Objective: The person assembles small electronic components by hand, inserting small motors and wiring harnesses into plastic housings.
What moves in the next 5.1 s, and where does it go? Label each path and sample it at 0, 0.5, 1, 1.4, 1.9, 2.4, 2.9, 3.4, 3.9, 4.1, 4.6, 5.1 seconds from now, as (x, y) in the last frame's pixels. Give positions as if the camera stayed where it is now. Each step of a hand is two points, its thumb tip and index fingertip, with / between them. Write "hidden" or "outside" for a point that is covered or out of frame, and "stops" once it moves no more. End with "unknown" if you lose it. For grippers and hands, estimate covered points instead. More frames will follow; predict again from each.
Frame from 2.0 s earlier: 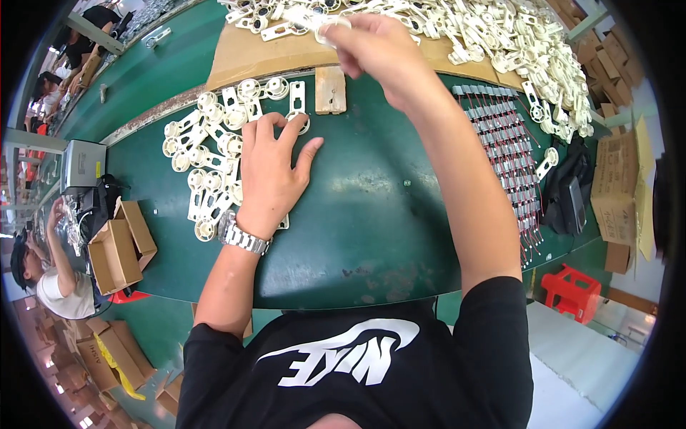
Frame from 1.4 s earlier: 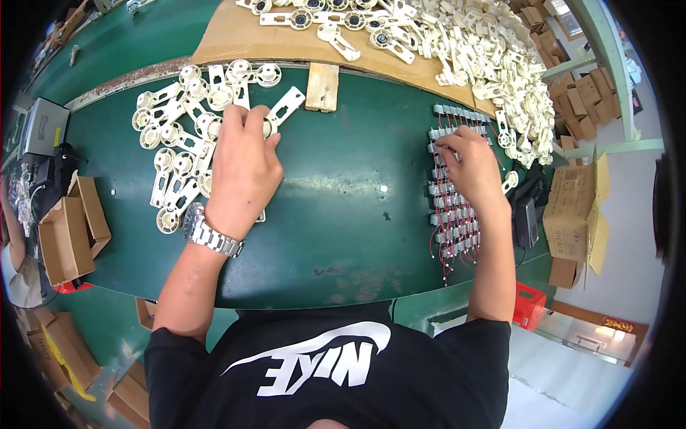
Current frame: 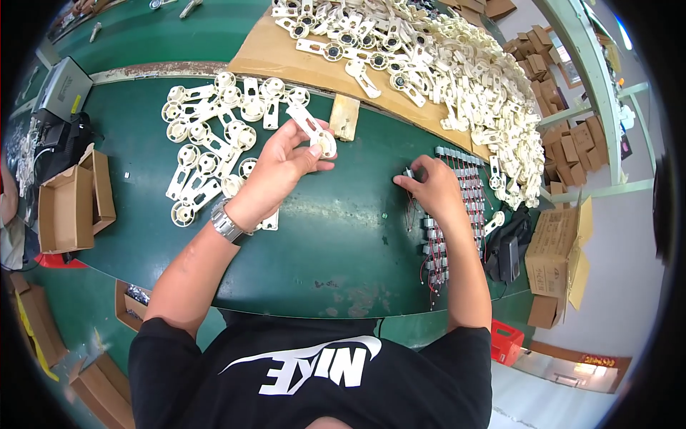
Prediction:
white plastic housing: (312, 129) (308, 122) (293, 112) (296, 114) (280, 104) (265, 101) (261, 101) (263, 99) (264, 98) (264, 98) (265, 90) (273, 107)
small motor with wires: (408, 174) (375, 125) (341, 127) (353, 111) (325, 84) (297, 94) (292, 108) (291, 108) (286, 107) (282, 108) (288, 101) (293, 116)
left hand: (320, 148)/(326, 126) (298, 124)/(319, 114) (281, 113)/(298, 97) (284, 115)/(300, 97) (272, 104)/(278, 84) (266, 105)/(265, 82) (274, 113)/(259, 81) (271, 112)/(260, 81) (270, 109)/(266, 79) (273, 111)/(270, 79) (250, 101)/(262, 90) (269, 113)/(275, 112)
right hand: (401, 177)/(420, 174) (372, 134)/(381, 117) (338, 134)/(342, 123) (350, 115)/(359, 106) (321, 90)/(323, 71) (301, 102)/(303, 78) (296, 123)/(293, 101) (291, 119)/(293, 104) (280, 115)/(290, 84) (280, 111)/(282, 93) (277, 112)/(272, 89) (283, 113)/(274, 100)

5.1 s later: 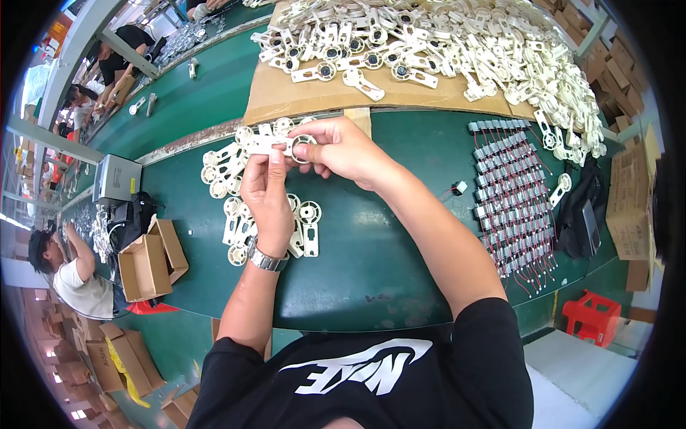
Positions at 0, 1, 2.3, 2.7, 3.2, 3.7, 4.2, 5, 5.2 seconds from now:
white plastic housing: (281, 147) (325, 84) (179, 80) stops
white plastic housing: hidden (287, 137) (303, 139) (299, 135) (312, 147) (324, 148) (329, 151) (325, 150) (323, 151)
small motor with wires: (302, 148) (342, 91) hidden hidden hidden hidden hidden hidden hidden
small motor with wires: (460, 188) (460, 188) (339, 135) (322, 125) (326, 136) (336, 145) (337, 145) (329, 151) (327, 149)
left hand: (276, 155)/(283, 151) (298, 156)/(282, 150) (300, 162)/(287, 141) (285, 153)/(293, 138) (301, 161)/(291, 129) (311, 164)/(314, 147) stops
right hand: (292, 149)/(285, 138) (331, 85)/(336, 77) (339, 147)/(341, 126) (321, 134)/(324, 120) (321, 142)/(327, 134) (347, 150)/(341, 139) (346, 155)/(341, 140) (348, 156)/(336, 147) (345, 152)/(333, 147)

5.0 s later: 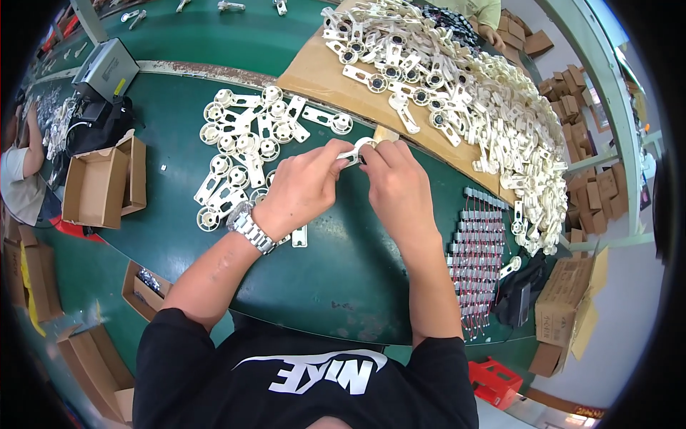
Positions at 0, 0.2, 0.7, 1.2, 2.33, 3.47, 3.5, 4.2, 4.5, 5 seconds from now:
white plastic housing: (355, 153) (353, 153) (356, 160) (365, 164) (354, 146) hidden hidden hidden hidden hidden
small motor with wires: (363, 158) (364, 156) (366, 159) (376, 164) (368, 152) hidden hidden hidden hidden hidden
small motor with wires: hidden hidden hidden hidden hidden (453, 259) (454, 258) (472, 237) (418, 201) (410, 187)
left hand: (336, 164)/(349, 149) (335, 160)/(347, 148) (339, 157)/(349, 155) (346, 163)/(355, 159) (331, 141)/(326, 126) (358, 201)/(349, 193) (359, 203)/(350, 195) (361, 208)/(359, 189) (358, 198)/(361, 189) (354, 187)/(366, 186)
right hand: (371, 169)/(367, 156) (372, 165)/(367, 156) (373, 167)/(372, 153) (369, 168)/(362, 151) (365, 151)/(364, 143) (450, 265)/(451, 251) (447, 264)/(451, 250) (472, 245)/(479, 232) (410, 218)/(416, 192) (405, 201)/(416, 176)

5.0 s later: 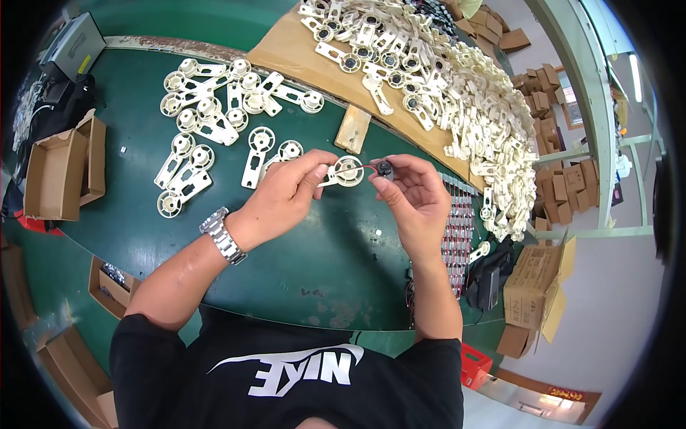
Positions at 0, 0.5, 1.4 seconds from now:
small motor with wires: (385, 168) (383, 177) (345, 186)
left hand: (324, 168)/(336, 166) (318, 161)/(328, 157) (321, 180)/(330, 153)
right hand: (378, 183)/(391, 157) (378, 191)/(387, 167) (355, 192)/(348, 177)

